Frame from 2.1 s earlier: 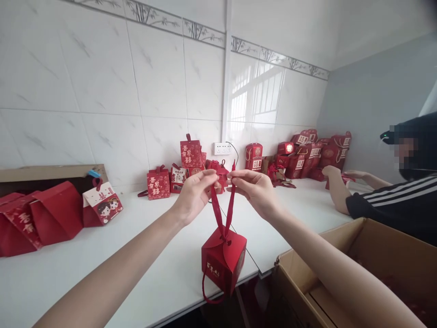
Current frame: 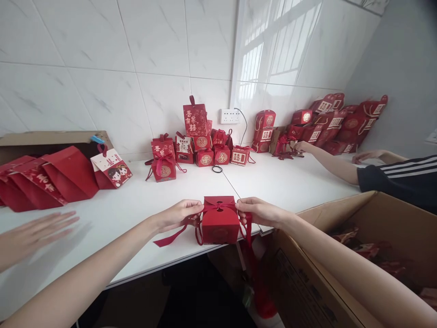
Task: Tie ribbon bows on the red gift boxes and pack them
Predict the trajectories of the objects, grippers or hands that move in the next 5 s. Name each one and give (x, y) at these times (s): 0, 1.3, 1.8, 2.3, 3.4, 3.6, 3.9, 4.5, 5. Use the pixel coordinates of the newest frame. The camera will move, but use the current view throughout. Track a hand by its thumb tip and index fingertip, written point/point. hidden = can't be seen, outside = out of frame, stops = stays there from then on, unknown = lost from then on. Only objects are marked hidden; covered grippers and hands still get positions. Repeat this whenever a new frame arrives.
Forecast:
left hand: (207, 206)/(204, 217) (209, 201)/(199, 210) (207, 207)/(206, 211) (223, 195)/(222, 201) (218, 194)/(221, 202) (223, 187)/(226, 193) (218, 198)/(218, 199) (221, 200)/(219, 209) (215, 197)/(217, 209)
right hand: (234, 206)/(241, 214) (234, 201)/(235, 208) (221, 200)/(213, 202) (219, 203)/(217, 206) (221, 200)/(216, 203) (221, 203)/(217, 207) (219, 201)/(216, 205) (222, 199)/(220, 202) (223, 204)/(223, 202)

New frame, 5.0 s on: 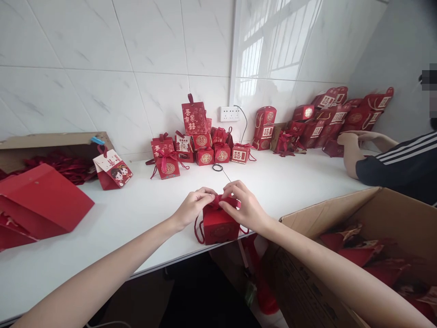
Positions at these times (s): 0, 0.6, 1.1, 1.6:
left hand: (215, 195)/(217, 208) (210, 194)/(210, 206) (211, 205)/(212, 207) (209, 213)/(209, 215)
right hand: (222, 202)/(223, 200) (227, 201)/(226, 206) (233, 204)/(235, 203) (233, 208)/(232, 211)

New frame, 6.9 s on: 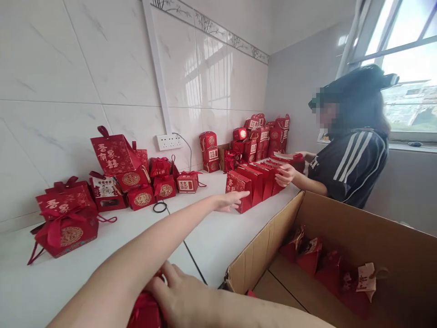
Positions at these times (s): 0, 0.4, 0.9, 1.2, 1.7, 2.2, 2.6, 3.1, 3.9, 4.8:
red gift box with cord handles: (145, 312) outside outside outside outside outside outside outside outside outside
red satin ribbon: (142, 304) (142, 304) (146, 296) (152, 290) (141, 297) (144, 300) (140, 299) (157, 292) (148, 290) (143, 289)
left hand: (254, 194)/(243, 193) (141, 249)/(148, 242) outside/(122, 310) (126, 319)/(131, 312) outside/(108, 317) (108, 318)/outside (106, 323)/outside (131, 301)/(134, 307) (121, 307)/(141, 284) (117, 315)/(137, 291)
right hand: outside/(132, 282) outside/(141, 280) (152, 293)/(168, 298) (150, 284)/(167, 284) (147, 256)/(152, 249) (144, 310)/(149, 315) (147, 303)/(149, 309) (154, 287)/(168, 289) (145, 304)/(146, 310) (144, 298)/(135, 300)

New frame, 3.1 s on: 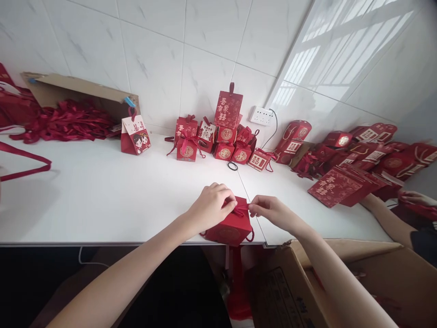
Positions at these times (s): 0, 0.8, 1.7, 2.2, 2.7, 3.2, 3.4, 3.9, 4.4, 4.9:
red gift box with cord handles: (230, 223) (229, 223) (228, 224) (230, 218) (232, 212) (231, 211) (232, 210) (235, 212) stops
red satin ribbon: (238, 210) (233, 204) (230, 202) (231, 207) (231, 214) (232, 216) stops
left hand: (235, 202)/(234, 206) (227, 201)/(236, 198) (225, 203)/(236, 200) (225, 203)/(235, 195) (222, 208)/(216, 214) (222, 206)/(216, 215) stops
right hand: (248, 204)/(251, 213) (241, 209)/(241, 212) (239, 206)/(233, 203) (243, 209)/(234, 200) (241, 214)/(251, 225) (240, 219)/(243, 217) (237, 221)/(240, 219) (245, 211)/(250, 221) (248, 208)/(250, 221) (246, 208)/(254, 223)

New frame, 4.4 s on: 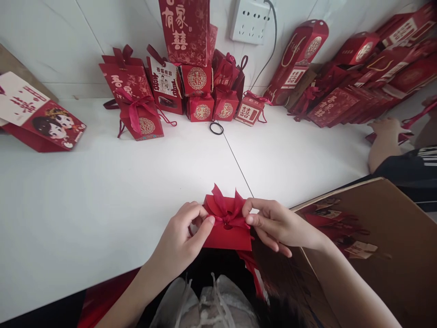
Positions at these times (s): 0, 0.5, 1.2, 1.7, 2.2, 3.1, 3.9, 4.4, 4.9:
red gift box with cord handles: (227, 223) (226, 223) (227, 223) (227, 223) (228, 225) (230, 230) stops
red satin ribbon: (226, 218) (226, 217) (227, 218) (228, 218) (228, 219) (225, 215) (236, 218) (231, 213) (231, 216)
left hand: (211, 216)/(206, 230) (211, 216)/(207, 230) (211, 216)/(200, 231) (208, 216)/(197, 230) (207, 217)/(194, 231) (207, 225)/(226, 223) (228, 222)/(228, 222) (223, 220)/(236, 215) (225, 227)/(238, 219)
right hand: (242, 217)/(246, 226) (240, 211)/(251, 226) (241, 220)/(251, 224) (250, 221)/(257, 228) (254, 224)/(261, 226) (227, 206)/(227, 206) (254, 204)/(253, 208) (224, 194)/(220, 190) (217, 193)/(217, 195)

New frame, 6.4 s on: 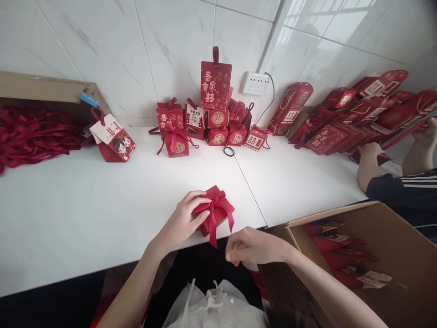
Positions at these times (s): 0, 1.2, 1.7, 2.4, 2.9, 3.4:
red satin ribbon: (214, 206) (212, 204) (214, 202) (215, 202) (215, 201) (216, 197)
left hand: (206, 208)/(211, 203) (202, 199)/(200, 206) (208, 202)/(205, 207) (209, 193)/(207, 199) (206, 196)/(207, 199) (210, 195)/(212, 193)
right hand: (226, 254)/(231, 258) (219, 202)/(226, 205) (225, 197)/(230, 204) (225, 196)/(231, 204) (224, 195)/(230, 200) (207, 222)/(200, 219)

